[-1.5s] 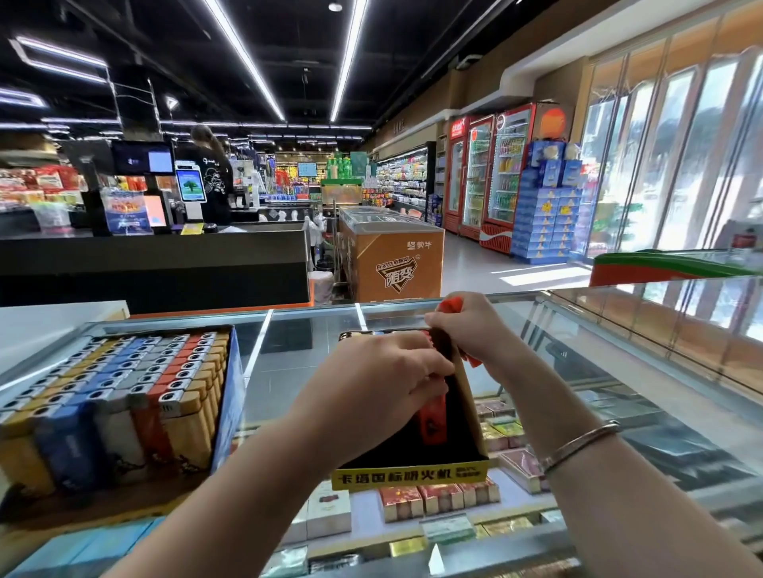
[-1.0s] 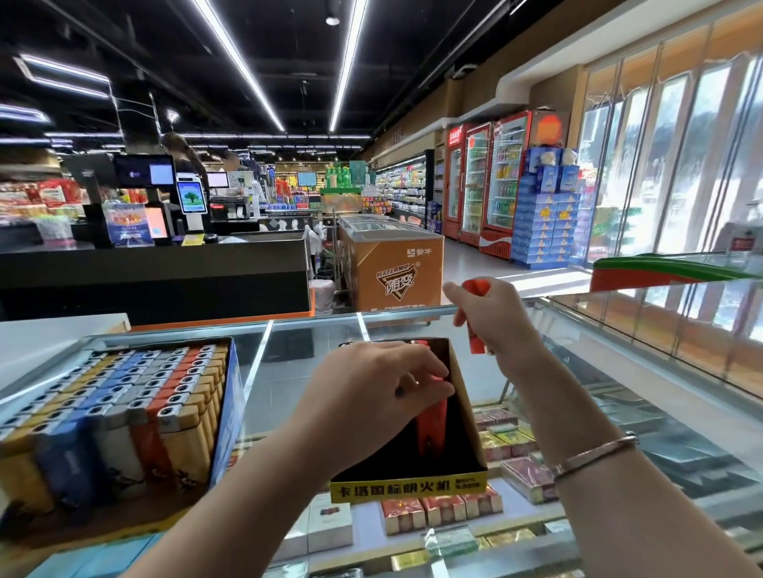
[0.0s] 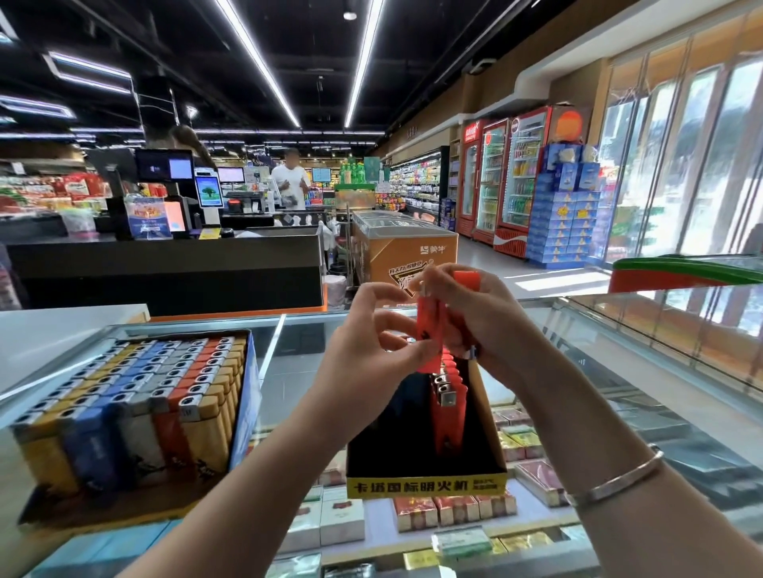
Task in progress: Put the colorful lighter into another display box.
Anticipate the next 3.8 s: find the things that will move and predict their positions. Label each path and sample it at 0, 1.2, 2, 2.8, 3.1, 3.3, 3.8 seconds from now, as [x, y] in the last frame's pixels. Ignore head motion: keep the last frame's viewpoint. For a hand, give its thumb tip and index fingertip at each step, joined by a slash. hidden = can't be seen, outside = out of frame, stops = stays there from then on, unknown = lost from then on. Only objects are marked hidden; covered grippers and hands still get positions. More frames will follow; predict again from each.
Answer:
red lighter: [429, 333] [454, 415] hidden hidden hidden hidden hidden
red lighter: [464, 292] [484, 306] [439, 306] [453, 425] [469, 431] [461, 436] [456, 439]
left hand: [442, 343]/[417, 297] [465, 431]/[477, 394] [456, 330]/[460, 296] [472, 410]/[494, 393] [486, 416]/[498, 395] [477, 415]/[498, 395] [471, 419]/[485, 406]
right hand: [424, 275]/[411, 291] [459, 272]/[450, 304] [441, 258]/[422, 298] [419, 306]/[415, 340] stops

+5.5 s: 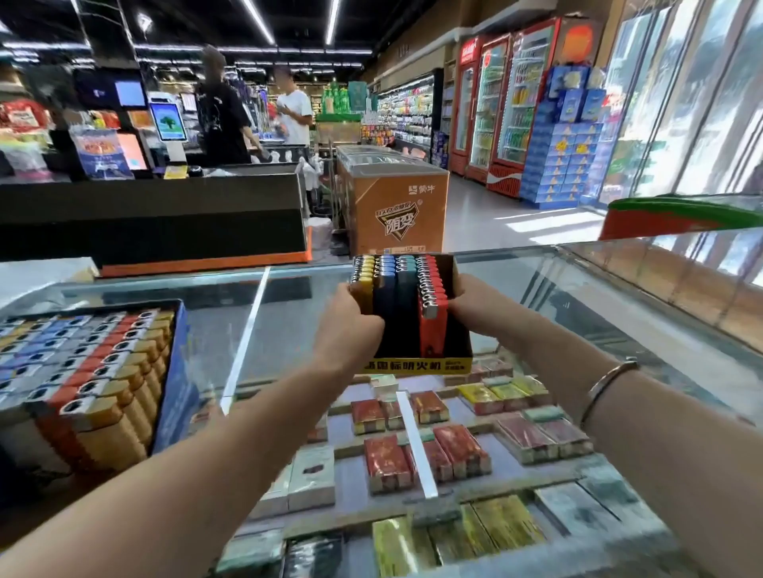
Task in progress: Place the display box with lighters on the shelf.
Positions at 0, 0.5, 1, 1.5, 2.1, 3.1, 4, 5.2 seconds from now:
yellow-edged lighter display box: [408, 312] [442, 308] [460, 308] [601, 298] outside hidden hidden hidden
left hand: [378, 326]/[374, 297] [413, 327]/[408, 292] [436, 333]/[440, 308] [560, 321]/[548, 271] outside unknown
right hand: [431, 310]/[426, 303] [466, 321]/[456, 301] [494, 330]/[484, 317] [650, 319]/[649, 278] outside unknown

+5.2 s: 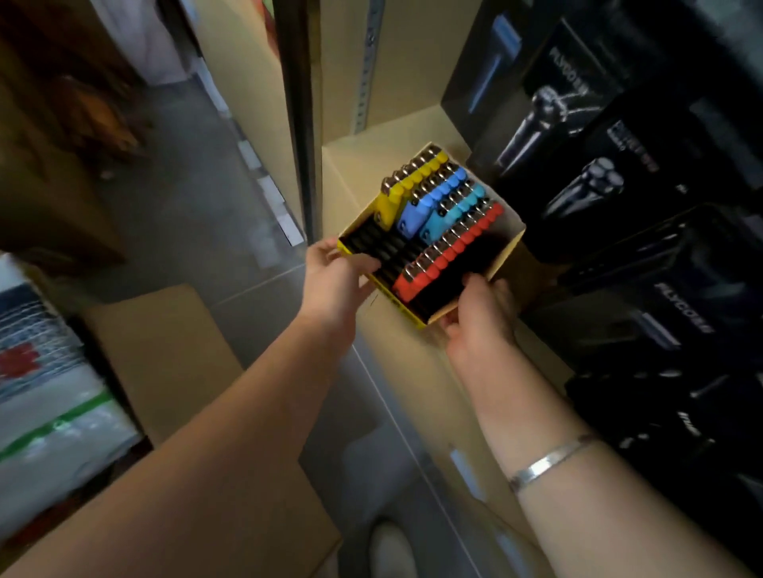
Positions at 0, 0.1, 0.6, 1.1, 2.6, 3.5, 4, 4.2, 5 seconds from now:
yellow-edged lighter display box: [432, 234] [429, 219] [413, 145] [416, 150] stops
left hand: [370, 271]/[351, 238] [377, 266]/[347, 228] [370, 216]/[354, 169] [318, 244]/[319, 209] unknown
right hand: [461, 280]/[474, 273] [449, 260]/[469, 257] [434, 180]/[436, 182] [430, 231]/[422, 216] unknown

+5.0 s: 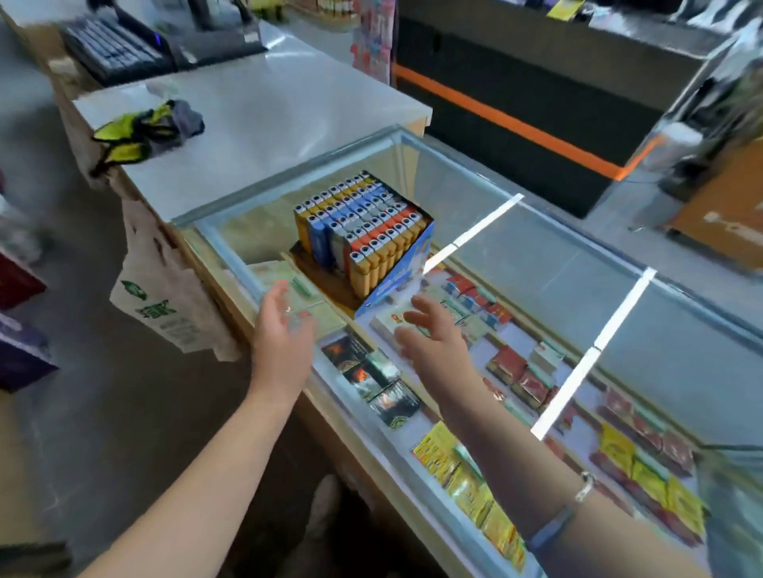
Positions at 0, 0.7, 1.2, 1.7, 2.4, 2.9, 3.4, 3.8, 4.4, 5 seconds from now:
blue-sided display box full of lighters: [362, 242] [370, 232] [480, 284] outside hidden hidden hidden hidden hidden hidden
left hand: [309, 311]/[289, 276] [337, 199]/[364, 216] [447, 251]/[467, 258] outside unknown
right hand: [397, 325]/[405, 293] [428, 247]/[421, 237] [566, 302]/[523, 284] outside unknown

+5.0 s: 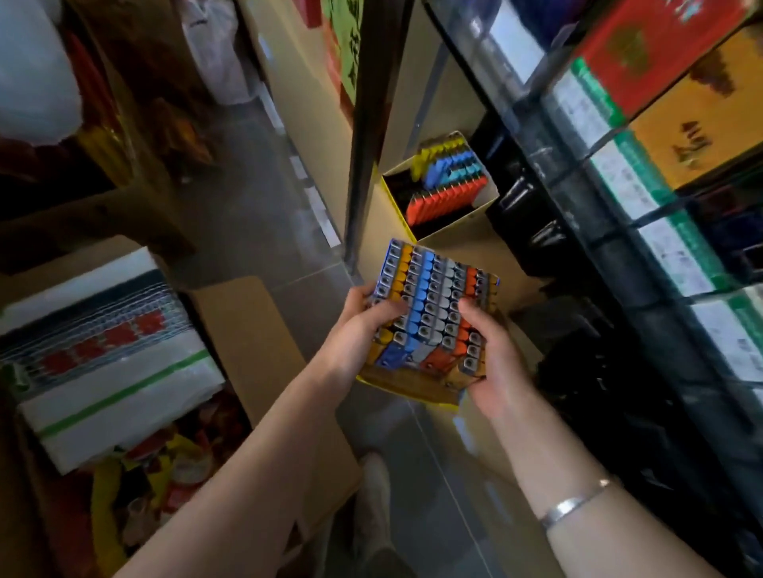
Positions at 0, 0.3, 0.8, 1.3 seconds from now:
blue-sided display box full of lighters: [429, 319] [447, 299] [464, 290] [461, 283]
left hand: [407, 300]/[394, 288] [429, 290]/[421, 262] [446, 253]/[441, 246] [409, 317]/[407, 277]
right hand: [455, 299]/[445, 294] [473, 295]/[458, 287] [489, 291]/[510, 309] [463, 307]/[496, 310]

